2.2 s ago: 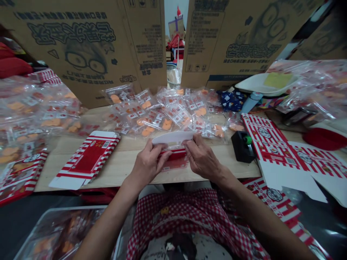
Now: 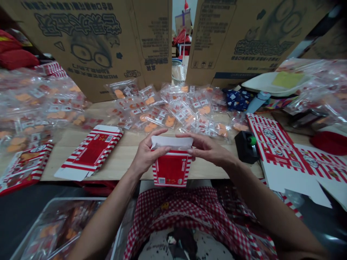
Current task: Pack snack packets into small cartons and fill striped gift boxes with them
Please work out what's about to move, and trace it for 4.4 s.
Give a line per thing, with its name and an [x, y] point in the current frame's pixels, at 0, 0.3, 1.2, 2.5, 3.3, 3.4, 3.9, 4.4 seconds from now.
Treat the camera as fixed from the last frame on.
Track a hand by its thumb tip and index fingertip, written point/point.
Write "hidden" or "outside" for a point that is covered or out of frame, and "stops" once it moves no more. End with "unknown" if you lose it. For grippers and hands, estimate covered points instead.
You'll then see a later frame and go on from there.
red and white striped carton: [171, 163] [172, 163] [171, 151] [171, 152] [175, 151] stops
left hand: [171, 151]/[167, 134] [169, 150]/[164, 140] [169, 139]/[171, 136] [170, 149]/[171, 136] [167, 138]/[170, 130] [166, 138]/[169, 130] [168, 139]/[165, 139] [164, 144]/[166, 139]
right hand: [186, 154]/[177, 141] [187, 154]/[177, 147] [187, 143]/[173, 135] [183, 148]/[178, 143] [189, 134]/[174, 128] [189, 134]/[174, 131] [192, 140]/[180, 126] [194, 145]/[182, 143]

